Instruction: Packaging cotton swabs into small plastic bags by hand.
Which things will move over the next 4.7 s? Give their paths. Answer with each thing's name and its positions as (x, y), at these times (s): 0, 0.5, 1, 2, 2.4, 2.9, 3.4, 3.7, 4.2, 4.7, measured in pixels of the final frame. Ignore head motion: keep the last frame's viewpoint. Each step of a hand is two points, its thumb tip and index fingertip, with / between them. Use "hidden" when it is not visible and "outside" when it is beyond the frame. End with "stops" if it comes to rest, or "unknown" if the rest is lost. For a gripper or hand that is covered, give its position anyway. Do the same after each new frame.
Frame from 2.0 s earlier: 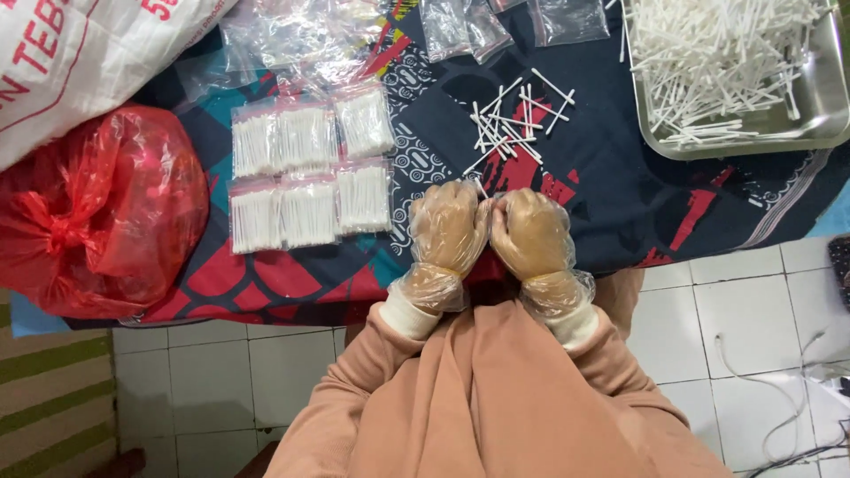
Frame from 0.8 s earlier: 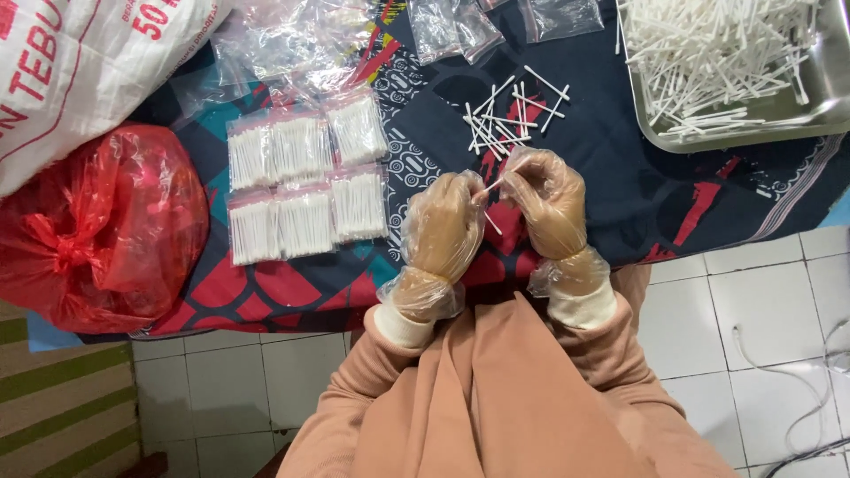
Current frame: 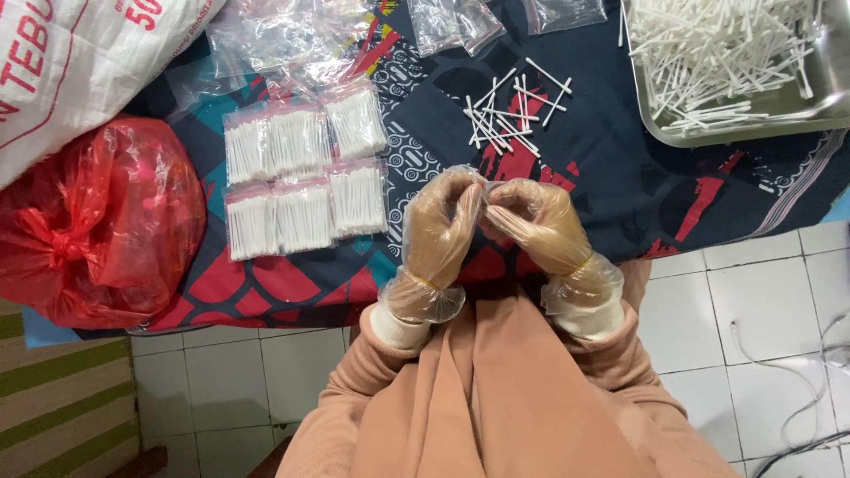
white cotton swab: hidden hidden (488, 131) (521, 163) (498, 193) (498, 193) hidden hidden hidden hidden
white cotton swab: hidden hidden hidden hidden hidden (494, 125) (502, 170) (497, 196) (510, 200) (510, 200)
left hand: (482, 183)/(487, 188) (486, 176)/(468, 184) (485, 133)/(469, 114) (519, 181)/(512, 176) (485, 146)/(472, 143) (479, 134)/(468, 117) (498, 162)/(492, 171) (487, 186)/(480, 203) (502, 137)/(486, 154) (513, 138)/(493, 146)
right hand: (486, 215)/(487, 203) (501, 196)/(503, 191) (485, 140)/(504, 140) (517, 141)/(516, 130) (502, 146)/(499, 141) (503, 147)/(517, 146) (507, 184)/(503, 181) (505, 209)/(510, 215) (518, 156)/(527, 151) (519, 148)/(528, 149)

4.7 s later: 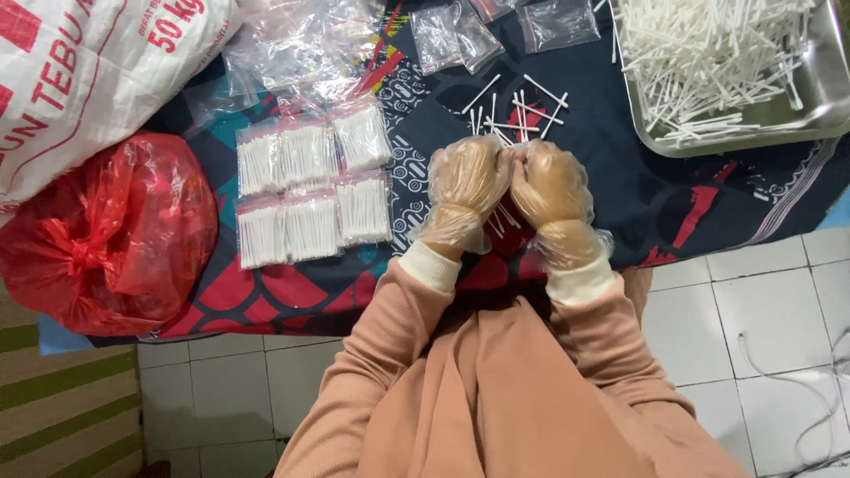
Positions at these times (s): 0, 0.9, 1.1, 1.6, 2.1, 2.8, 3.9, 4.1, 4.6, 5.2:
white cotton swab: (513, 149) (496, 218) (496, 218) hidden hidden hidden hidden hidden hidden hidden
white cotton swab: hidden (514, 150) (514, 150) (509, 145) (507, 153) (517, 165) (529, 176) (508, 204) hidden hidden
white cotton swab: hidden hidden hidden hidden hidden (517, 187) (517, 187) (517, 187) (517, 188) (536, 188)
left hand: (511, 157)/(492, 165) (463, 209)/(467, 230) (490, 201)/(468, 207) (490, 154)/(491, 147) (511, 153)/(498, 131) (503, 172)/(503, 157) (528, 193)/(515, 189) (507, 208)/(493, 208) (511, 180)/(495, 186) (523, 193)/(520, 200)
right hand: (518, 166)/(526, 167) (508, 225)/(516, 233) (518, 198)/(521, 205) (519, 156)/(519, 148) (526, 176)/(532, 179) (528, 183)/(534, 171) (540, 147)/(543, 154) (504, 175)/(506, 175) (526, 207)/(536, 201) (539, 171)/(543, 168)

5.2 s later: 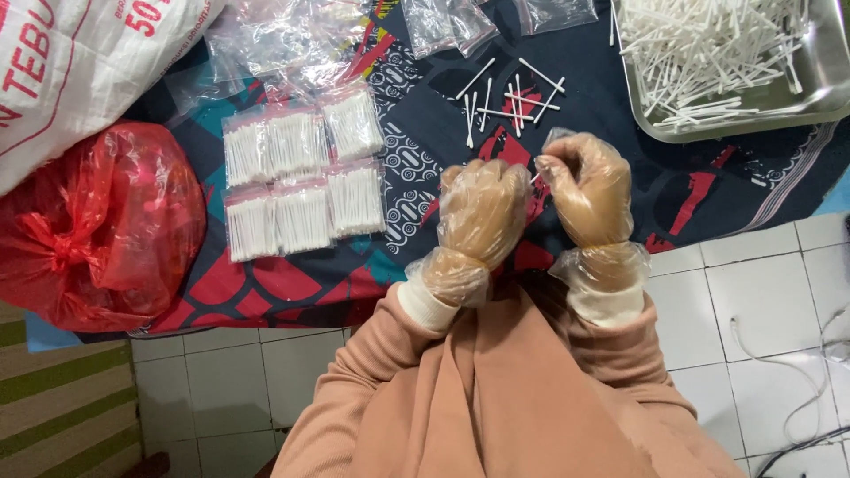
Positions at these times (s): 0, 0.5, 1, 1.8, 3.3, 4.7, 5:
white cotton swab: (535, 177) (503, 194) hidden hidden hidden hidden hidden
white cotton swab: hidden (500, 113) (511, 115) (512, 149) (511, 192) hidden hidden
white cotton swab: hidden hidden hidden (496, 128) (497, 131) (520, 188) (601, 141)
left hand: (521, 183)/(518, 190) (492, 159)/(472, 171) (495, 122)/(493, 98) (511, 155)/(495, 164) (492, 126)/(473, 125) (515, 164)/(515, 159) (541, 156)/(527, 141)
right hand: (538, 160)/(541, 157) (502, 161)/(502, 162) (515, 126)/(528, 121) (522, 128)/(533, 121) (513, 148)/(521, 152) (527, 206)/(529, 198) (609, 168)/(612, 168)

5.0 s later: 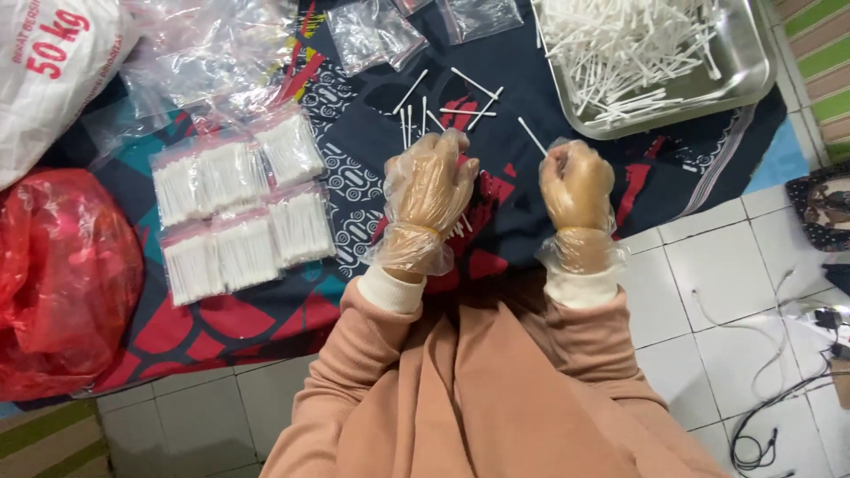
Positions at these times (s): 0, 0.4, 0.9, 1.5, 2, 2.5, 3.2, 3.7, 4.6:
white cotton swab: (534, 138) (543, 121) stops
white cotton swab: (467, 113) (467, 113) (473, 118) (469, 133) (449, 191) hidden hidden hidden hidden
white cotton swab: (483, 109) (483, 109) (483, 109) (483, 109) (483, 109) (508, 116) (457, 191) (453, 206) hidden
white cotton swab: (438, 125) (438, 125) (438, 125) (438, 125) (438, 125) (438, 125) (438, 125) (438, 125) (432, 183)
left hand: (477, 161)/(462, 148) (470, 148)/(457, 129) (446, 114)/(443, 109) (468, 140)/(440, 159) (449, 191)/(437, 211) (454, 153)/(435, 171) (460, 171)/(459, 185) (440, 214)/(426, 224) (436, 175)/(428, 185)
right hand: (548, 162)/(550, 162) (554, 140)/(560, 152) (484, 139)/(475, 107) (484, 135)/(480, 129) (448, 187)/(442, 176) (504, 137)/(521, 133) (466, 186)/(462, 190) (462, 195)/(455, 190) (445, 189)/(444, 194)

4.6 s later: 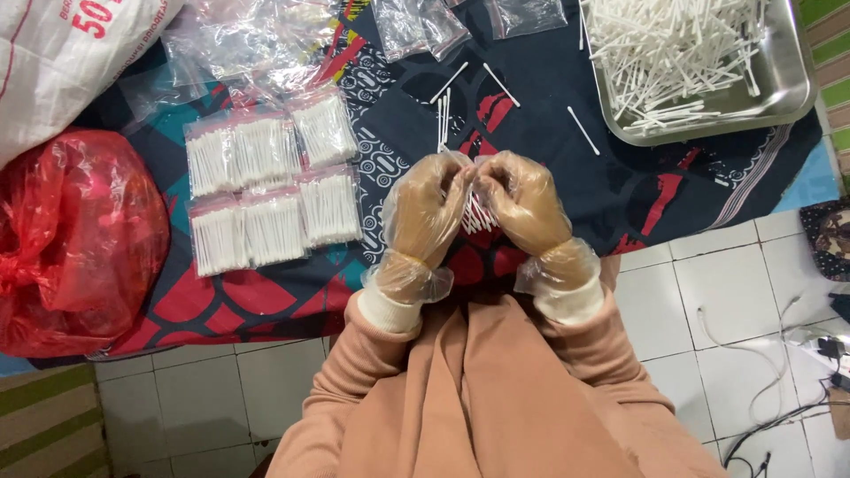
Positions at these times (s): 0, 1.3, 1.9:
white cotton swab: (501, 85) (484, 103) (482, 170)
left hand: (477, 165)/(465, 174) (466, 149)/(440, 124) (465, 165)/(467, 171)
right hand: (479, 181)/(478, 185) (536, 121)/(524, 118) (494, 166)/(495, 165)

